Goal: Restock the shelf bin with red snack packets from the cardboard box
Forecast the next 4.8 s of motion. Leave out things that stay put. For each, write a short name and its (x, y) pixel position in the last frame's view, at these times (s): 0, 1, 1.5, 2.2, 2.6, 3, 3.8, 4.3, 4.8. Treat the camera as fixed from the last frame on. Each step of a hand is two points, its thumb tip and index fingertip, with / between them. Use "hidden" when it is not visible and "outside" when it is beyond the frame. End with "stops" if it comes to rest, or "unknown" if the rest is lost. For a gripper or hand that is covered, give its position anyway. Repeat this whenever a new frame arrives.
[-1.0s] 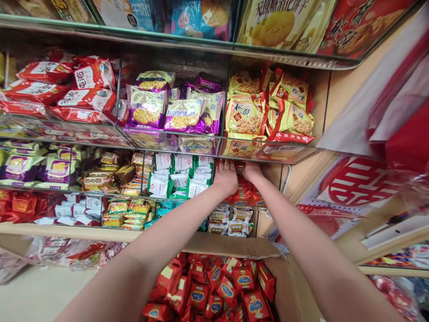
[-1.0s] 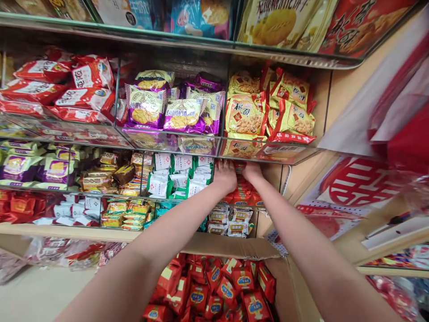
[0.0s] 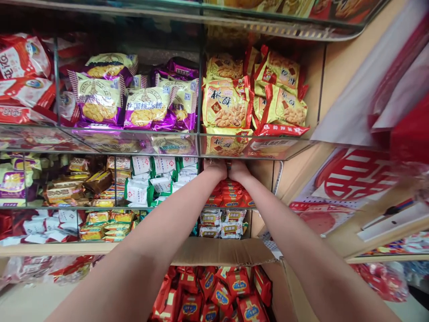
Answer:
red snack packet: hidden hidden hidden hidden outside (235, 318) (232, 313) outside (222, 308)
left hand: (228, 171)/(222, 160) (236, 172)/(233, 159) (237, 168)/(232, 156) (249, 191)/(252, 176) outside/(247, 302) outside/(239, 306) (215, 280)/(219, 296) outside/(228, 291) (217, 284)/(209, 290)
right hand: (227, 169)/(225, 161) outside/(220, 320) (251, 309)/(242, 285) outside/(239, 310) outside/(244, 320) (246, 301)/(243, 305) (250, 293)/(245, 305) (230, 318)/outside outside/(228, 294)

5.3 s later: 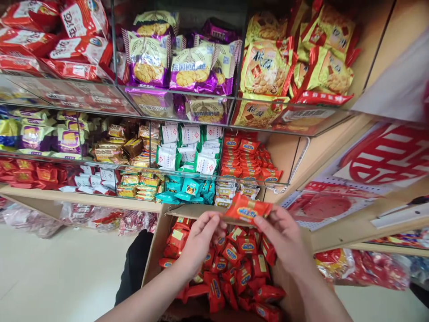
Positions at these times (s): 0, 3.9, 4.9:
left hand: (221, 216)/(223, 219) (202, 284)/(213, 276) (218, 286)/(225, 259)
right hand: (256, 214)/(255, 205) (217, 288)/(217, 275) (238, 270)/(231, 269)

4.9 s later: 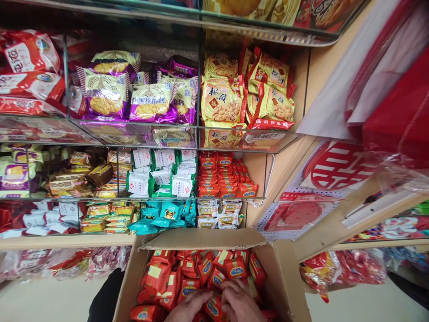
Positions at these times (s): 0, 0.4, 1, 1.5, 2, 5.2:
red snack packet: (214, 307) (209, 304) (223, 263) (219, 266) (214, 270) hidden
left hand: outside/(213, 295) (213, 320)/(212, 286) (211, 246)/(215, 254) (207, 245)/(203, 262) (217, 285)/(219, 271) unknown
right hand: (228, 308)/(220, 307) (220, 292)/(220, 287) (241, 253)/(236, 269) (241, 261)/(235, 264) (224, 276)/(230, 249) (227, 303)/(222, 309)

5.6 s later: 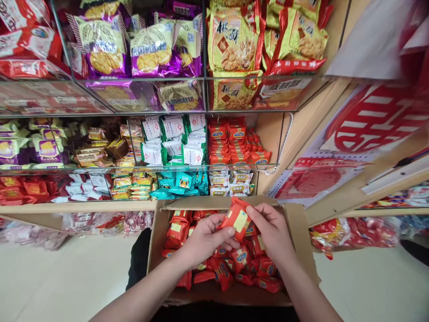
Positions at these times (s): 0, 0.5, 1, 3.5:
red snack packet: (238, 220) (233, 215) (232, 209) hidden
left hand: (239, 229)/(238, 223) (230, 225)/(232, 208) (237, 229)/(228, 203) (198, 198)/(203, 196)
right hand: (248, 209)/(251, 219) (249, 214)/(250, 207) (248, 211)/(246, 195) (248, 124)/(249, 124)

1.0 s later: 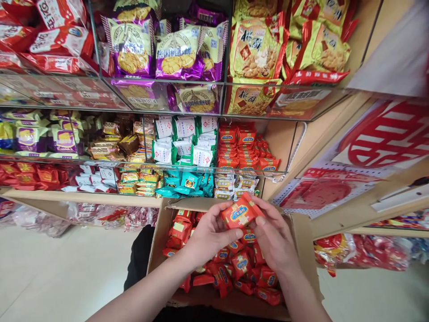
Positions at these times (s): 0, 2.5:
left hand: (245, 234)/(236, 207) (204, 199)/(208, 197)
right hand: (257, 216)/(255, 200) (259, 129)/(260, 129)

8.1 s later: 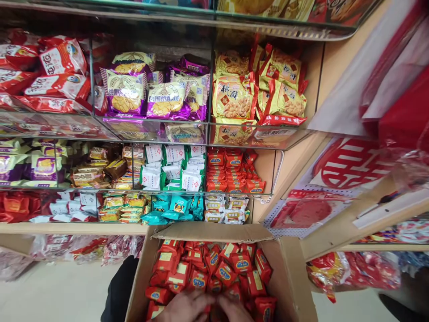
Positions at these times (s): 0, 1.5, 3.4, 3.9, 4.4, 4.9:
red snack packet: hidden hidden hidden hidden (213, 294) (233, 252)
left hand: (204, 315)/(216, 302) (213, 282)/(218, 258) unknown
right hand: outside/(209, 306) (231, 290)/(222, 264) unknown

